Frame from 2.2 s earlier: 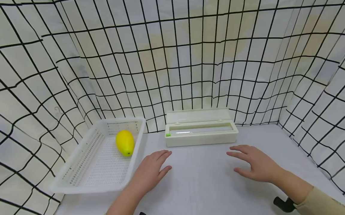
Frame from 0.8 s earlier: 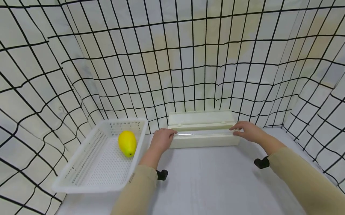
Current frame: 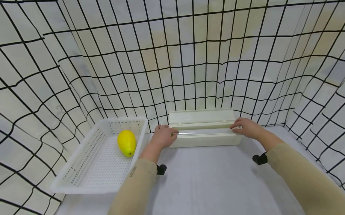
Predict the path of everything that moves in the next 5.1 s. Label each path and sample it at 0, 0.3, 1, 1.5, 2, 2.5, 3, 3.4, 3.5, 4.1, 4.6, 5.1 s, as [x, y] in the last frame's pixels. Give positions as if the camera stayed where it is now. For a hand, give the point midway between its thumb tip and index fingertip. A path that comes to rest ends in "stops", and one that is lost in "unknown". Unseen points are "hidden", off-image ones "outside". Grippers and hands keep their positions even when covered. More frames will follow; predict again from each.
clear plastic wrap sheet: [205, 133] [205, 132] [204, 132] [205, 131] [203, 131] [204, 130] [203, 130] [203, 130] [203, 130] [204, 127] [203, 126] [204, 124]
left hand: [170, 132] [171, 132] [172, 133] [175, 133] [171, 131] [170, 130] [170, 131] [170, 130] [170, 130] [170, 125] [169, 124] [167, 121]
right hand: [224, 130] [224, 129] [222, 130] [222, 127] [222, 126] [223, 127] [223, 126] [223, 125] [223, 124] [224, 120] [226, 117] [228, 115]

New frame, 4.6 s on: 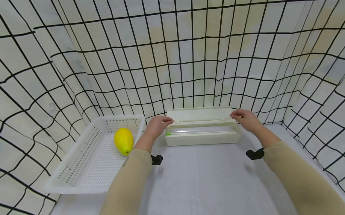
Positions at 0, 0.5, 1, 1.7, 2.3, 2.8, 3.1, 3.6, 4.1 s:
clear plastic wrap sheet: [202, 124] [202, 122] [203, 121] [203, 118] [203, 115] [204, 112] [203, 110] [203, 107] [203, 105]
left hand: [166, 122] [165, 119] [165, 116] [164, 110] [162, 104] [162, 98] [160, 95] [159, 89] [157, 84]
right hand: [224, 116] [226, 113] [227, 109] [230, 103] [231, 96] [233, 90] [233, 86] [234, 80] [236, 73]

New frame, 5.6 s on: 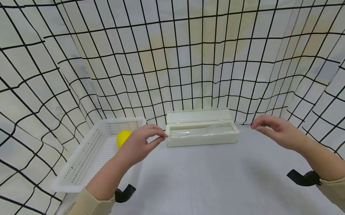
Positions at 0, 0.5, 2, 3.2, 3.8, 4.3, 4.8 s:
clear plastic wrap sheet: [206, 131] [207, 155] [206, 166] stops
left hand: [159, 139] [161, 174] [164, 200] [159, 205] [154, 174] [125, 135] [114, 131]
right hand: [246, 129] [246, 170] [239, 194] [239, 190] [232, 152] [227, 129] [225, 126]

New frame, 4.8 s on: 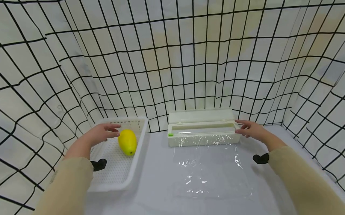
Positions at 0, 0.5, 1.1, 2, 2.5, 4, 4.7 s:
yellow papaya: [128, 142] [128, 142] [128, 142] [124, 143] [122, 140] [186, 146] [204, 158]
left hand: [116, 130] [120, 135] [121, 137] [120, 138] [119, 136] [178, 144] [197, 155]

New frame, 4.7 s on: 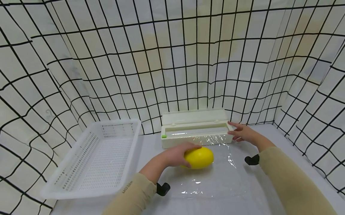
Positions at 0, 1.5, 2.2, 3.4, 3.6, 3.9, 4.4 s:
left hand: [190, 156] [188, 156] [182, 151] [167, 183] [163, 195] [162, 199] [163, 198]
right hand: [220, 127] [220, 127] [223, 126] [228, 172] [229, 185] [230, 193] [231, 194]

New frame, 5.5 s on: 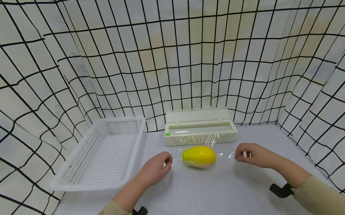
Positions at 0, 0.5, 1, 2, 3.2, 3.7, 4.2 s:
clear plastic wrap sheet: [203, 153] [202, 149] [201, 149] [201, 150] [204, 148] [200, 148] [199, 147]
left hand: [164, 162] [167, 150] [168, 152] [169, 154] [180, 154] [180, 154] [183, 153]
right hand: [229, 159] [224, 145] [221, 146] [218, 150] [217, 138] [199, 154] [198, 150]

